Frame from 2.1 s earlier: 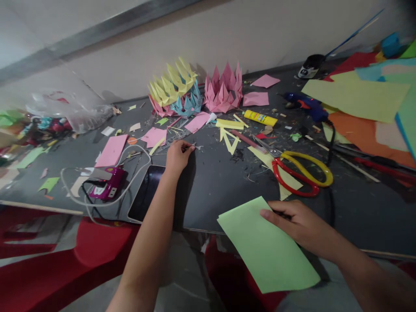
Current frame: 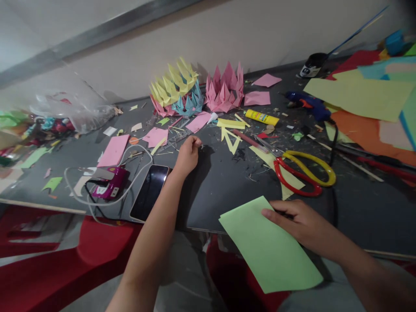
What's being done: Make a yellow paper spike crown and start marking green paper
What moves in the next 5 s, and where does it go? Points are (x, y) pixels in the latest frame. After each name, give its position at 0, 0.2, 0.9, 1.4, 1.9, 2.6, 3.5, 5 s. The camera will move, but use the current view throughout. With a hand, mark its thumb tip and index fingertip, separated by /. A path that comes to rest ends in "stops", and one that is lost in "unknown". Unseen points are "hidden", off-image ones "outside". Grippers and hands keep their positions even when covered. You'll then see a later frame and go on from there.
left hand: (197, 141)/(200, 145) (195, 139)/(199, 143) (200, 143)/(201, 145) (201, 140)/(202, 144) (198, 137)/(199, 142) (202, 148)/(204, 149) (203, 157)/(208, 156) (202, 152)/(207, 147)

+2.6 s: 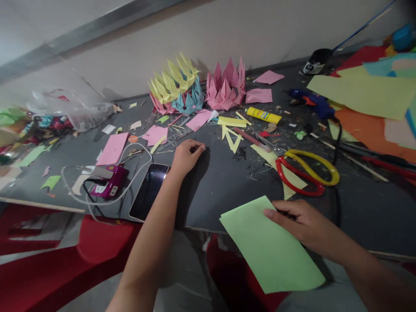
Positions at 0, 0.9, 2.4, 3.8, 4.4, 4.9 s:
folded green paper sheet: (270, 247) (272, 248) (272, 249) (272, 249) (270, 249) (279, 234)
small whitish scrap: (204, 147) hidden hidden (206, 148) (201, 148) (215, 173)
left hand: (202, 147)/(204, 147) (204, 155)/(208, 155) (202, 151)/(207, 145) (201, 150)/(203, 149) (195, 148)/(200, 150) (208, 173)/(212, 176)
right hand: (262, 212)/(279, 229) (262, 211)/(279, 229) (262, 212)/(271, 230) (263, 214)/(275, 231) (261, 212)/(267, 227) unknown

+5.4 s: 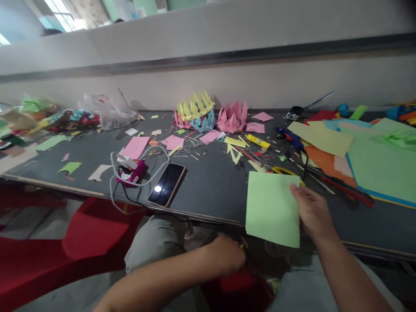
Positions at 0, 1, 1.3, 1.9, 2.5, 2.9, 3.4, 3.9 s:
folded green paper sheet: (273, 208) (252, 238) (251, 246) (219, 183) (252, 194) (238, 197) (229, 195) (231, 196)
left hand: (239, 264)/(236, 261) (242, 206)/(241, 211) (247, 202)/(234, 212) (197, 159)/(190, 173) (230, 199)/(228, 191) (224, 203)/(226, 185) (233, 198)/(228, 182) (237, 198)/(229, 178)
right hand: (288, 185)/(283, 193) (244, 211)/(253, 226) (245, 214)/(261, 230) (274, 207)/(265, 219) (271, 193)/(267, 187) (253, 190)/(254, 186) (236, 177)/(227, 173) (232, 186)/(224, 176)

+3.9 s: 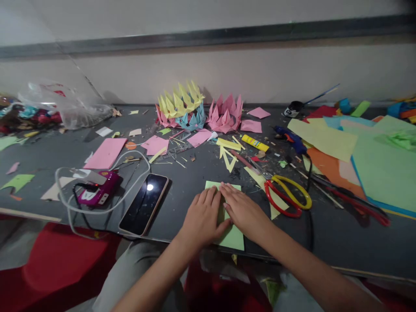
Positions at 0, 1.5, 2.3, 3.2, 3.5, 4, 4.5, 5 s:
folded green paper sheet: (225, 215) (229, 213) (222, 223) (223, 221) (223, 224) (222, 228) stops
clear plastic ruler: hidden hidden (242, 201) (294, 186) (249, 205) (246, 212) (243, 209) (241, 208)
left hand: (232, 219)/(222, 191) (231, 215)/(227, 200) (229, 247)/(224, 220) (238, 244)/(228, 208) (236, 249)/(239, 232) (236, 253)/(238, 242) (230, 236)/(229, 215) (231, 235)/(227, 211)
right hand: (226, 202)/(217, 189) (202, 139)/(201, 138) (239, 200)/(243, 175) (262, 188)/(266, 173) (240, 203)/(224, 189) (229, 216)/(227, 195) (233, 211)/(224, 205) (233, 209)/(223, 204)

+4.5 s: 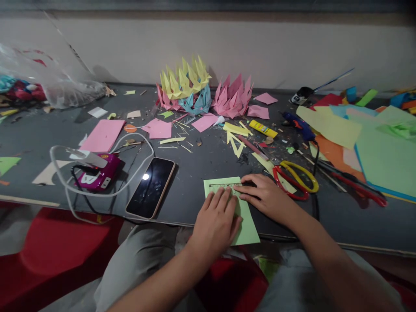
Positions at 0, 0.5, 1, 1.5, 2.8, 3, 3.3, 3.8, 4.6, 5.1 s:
red marker pen: (250, 146) (250, 146) (250, 146) (250, 146) (250, 139) (233, 142) (260, 141) (266, 164) (275, 198) (274, 197)
left hand: (239, 217)/(237, 198) (240, 217)/(236, 194) (241, 217)/(236, 193) (236, 209)/(235, 193) (237, 208)/(237, 192) (237, 208)/(237, 192) (240, 211)/(238, 192) (243, 209)/(239, 193) stops
right hand: (242, 195)/(232, 188) (241, 193)/(230, 188) (242, 192)/(231, 187) (240, 190)/(232, 188) (249, 147)/(242, 147) (232, 147)/(228, 147) (241, 145)/(240, 145) unknown

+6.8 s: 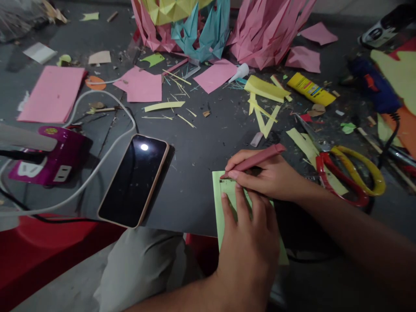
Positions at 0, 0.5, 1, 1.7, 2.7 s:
folded green paper sheet: (248, 217) (248, 215) (248, 214) (248, 212) (258, 217)
clear plastic ruler: (250, 190) (256, 188) (269, 189) (272, 187) (305, 163)
red marker pen: (255, 160) (265, 156) (278, 146) (278, 140) (381, 195)
left hand: (264, 214)/(260, 191) (264, 216)/(261, 191) (266, 217)/(261, 191) (265, 217)/(261, 190) (244, 226)/(245, 206)
right hand: (231, 174)/(228, 175) (241, 169)/(239, 173) (256, 162)/(261, 169) (260, 158)/(266, 165) (327, 189)/(341, 178)

